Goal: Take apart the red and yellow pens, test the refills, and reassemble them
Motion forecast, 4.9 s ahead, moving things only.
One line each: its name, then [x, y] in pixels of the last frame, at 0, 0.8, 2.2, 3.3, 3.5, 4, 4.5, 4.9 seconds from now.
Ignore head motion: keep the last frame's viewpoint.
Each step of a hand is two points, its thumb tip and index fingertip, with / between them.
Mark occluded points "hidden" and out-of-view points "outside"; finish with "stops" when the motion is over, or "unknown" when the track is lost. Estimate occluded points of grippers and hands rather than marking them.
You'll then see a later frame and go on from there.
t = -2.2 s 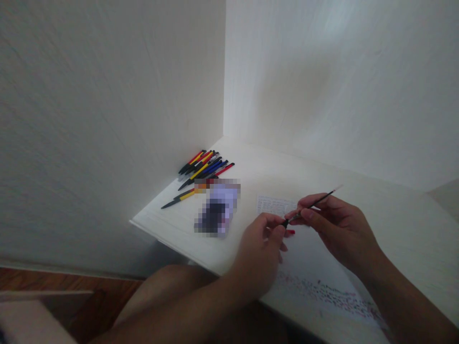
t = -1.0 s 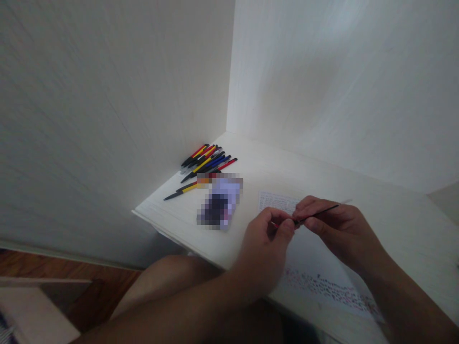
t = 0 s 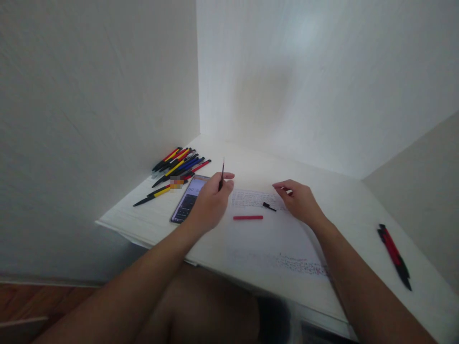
thin ink refill: [223, 170] [273, 183] [262, 176] [262, 177] [261, 176] [262, 177] [261, 177] [259, 175]
left hand: [231, 184]/[234, 181] [258, 195]/[262, 191] [260, 188]/[260, 191] [262, 190]/[257, 192] stops
right hand: [278, 188]/[273, 187] [272, 197]/[264, 193] [270, 197]/[268, 195] [271, 187]/[275, 185] [272, 186]/[276, 184] [270, 188]/[273, 187] [269, 189]/[271, 186] [269, 189]/[269, 187]

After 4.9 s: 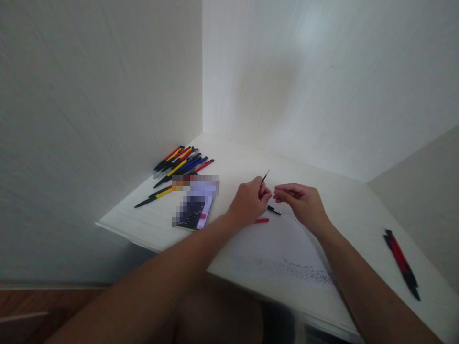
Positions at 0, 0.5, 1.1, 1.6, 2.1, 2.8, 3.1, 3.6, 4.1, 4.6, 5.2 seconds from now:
red pen barrel: [262, 221] [262, 221] [263, 220] [266, 211] [272, 199] [262, 195] [261, 192] [262, 193] [262, 200] [265, 195] [264, 199]
thin ink refill: [265, 178] [264, 177] [269, 198] [270, 193] [260, 176] [238, 175] [237, 176] [236, 175] [247, 174] [257, 177] [246, 171]
black pen grip tip: hidden hidden hidden hidden [255, 193] [245, 199] [243, 198] [243, 199] [246, 189] [251, 195] [245, 188]
left hand: [269, 195]/[261, 195] [270, 196]/[262, 196] [264, 223]/[260, 215] [259, 211]/[263, 210] [267, 204]/[260, 196] [268, 188]/[249, 187] [265, 186]/[250, 186] [266, 188]/[249, 186] [265, 197]/[252, 192] [267, 199]/[262, 198] [269, 193]/[253, 191]

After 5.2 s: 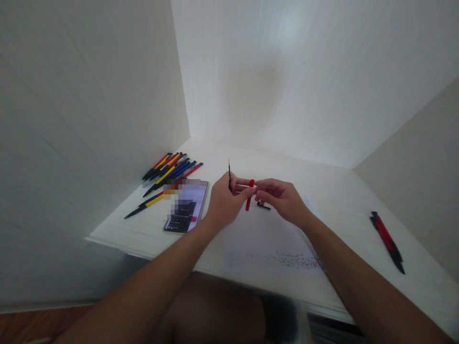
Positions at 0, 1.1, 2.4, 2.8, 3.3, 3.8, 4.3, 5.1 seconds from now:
red pen barrel: [250, 195] [268, 179] [260, 186] [260, 185] [263, 184] [261, 184] [257, 185] [261, 189]
thin ink refill: [229, 170] [249, 182] hidden hidden hidden hidden hidden hidden
black pen grip tip: [230, 186] hidden [236, 184] [239, 181] [240, 181] [241, 179] [241, 179] [246, 181]
left hand: [254, 189]/[238, 188] [245, 186]/[242, 198] [231, 176]/[239, 176] [234, 177]/[233, 178] [236, 176]/[237, 177] [235, 173]/[239, 171] [234, 174]/[237, 173] [240, 173]/[241, 174]
right hand: [257, 194]/[253, 188] [272, 181]/[265, 179] [264, 188]/[258, 187] [266, 187]/[260, 186] [268, 185]/[261, 186] [267, 180]/[263, 184] [261, 186]/[264, 195] [263, 183]/[264, 198]

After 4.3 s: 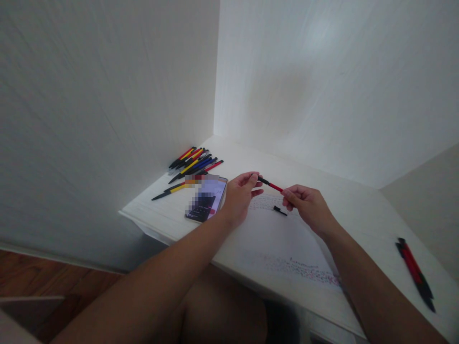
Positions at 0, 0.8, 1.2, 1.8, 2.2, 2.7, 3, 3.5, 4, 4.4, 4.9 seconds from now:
red pen barrel: [278, 189] [282, 193] [280, 189] [284, 192] [285, 193] [280, 195] [291, 192] [293, 186] [311, 185] [311, 184] [321, 200]
black pen grip tip: [263, 181] [269, 183] [270, 183] [271, 183] [273, 183] [272, 185] [276, 181] [277, 179] [285, 184] [288, 185] [290, 198]
left hand: [258, 174]/[260, 175] [264, 175]/[265, 176] [265, 177]/[265, 179] [268, 175]/[266, 177] [270, 175]/[267, 177] [272, 174]/[270, 178] [273, 172]/[269, 174] [273, 174]/[269, 177] [281, 184]/[277, 186] [284, 186]/[280, 189] [287, 205]/[280, 197]
right hand: [282, 191]/[284, 200] [285, 188]/[283, 203] [286, 190]/[285, 199] [282, 195]/[279, 199] [280, 194]/[275, 198] [280, 196]/[274, 206] [285, 192]/[280, 195] [295, 187]/[286, 184] [302, 182]/[292, 182] [305, 179]/[295, 183] [300, 185]/[300, 196]

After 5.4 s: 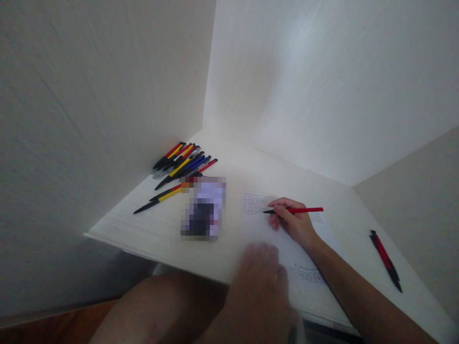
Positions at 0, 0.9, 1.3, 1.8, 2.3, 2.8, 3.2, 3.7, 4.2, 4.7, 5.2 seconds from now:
red pen barrel: [303, 210] [349, 287] [339, 283] [339, 285] [312, 221] [298, 214] stops
black pen grip tip: [270, 212] [300, 269] [293, 268] [291, 268] [272, 215] [264, 213] stops
left hand: [298, 313]/[284, 271] [280, 321]/[284, 283] [278, 316]/[285, 281] [285, 325]/[289, 283] [285, 322]/[286, 286] [289, 330]/[284, 284] [292, 338]/[284, 283] [290, 338]/[284, 282] [290, 334]/[284, 282] [288, 337]/[284, 282] [274, 324]/[281, 283]
right hand: [273, 207]/[270, 209] [303, 268]/[305, 280] [296, 265]/[299, 281] [295, 266]/[298, 282] [279, 220]/[276, 222] [268, 210]/[268, 218] stops

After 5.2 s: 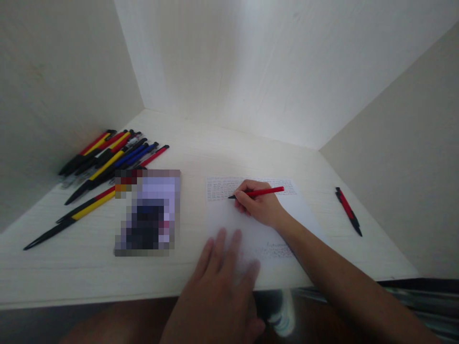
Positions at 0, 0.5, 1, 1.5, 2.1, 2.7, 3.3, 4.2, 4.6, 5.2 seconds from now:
red pen barrel: [265, 192] [265, 191] [282, 185] [274, 198] [274, 198] [252, 198] [251, 203] [249, 211] [250, 205] [316, 196]
black pen grip tip: [233, 197] [233, 197] [265, 164] [244, 182] [264, 165] [266, 175] [262, 175] [254, 182] [255, 175] [311, 184]
black pen cap with clip: [251, 194] [251, 194] [251, 194] [240, 199] [235, 212] [243, 220] [243, 223] [245, 228] [245, 221] hidden
left hand: [251, 311]/[256, 266] [251, 308]/[257, 266] [252, 312]/[257, 267] [237, 242]/[242, 222] [231, 222]/[233, 216] [246, 228]/[246, 222] [248, 230]/[247, 226] [250, 233]/[250, 228] [248, 231]/[249, 222] [249, 233]/[247, 228]
right hand: [237, 194]/[238, 201] [237, 195]/[237, 202] [261, 173]/[255, 173] [244, 207]/[248, 200] [259, 175]/[248, 170] [245, 184]/[253, 191] [243, 186]/[251, 194] [238, 193]/[245, 201] [243, 201]/[238, 195] [312, 212]/[303, 184]

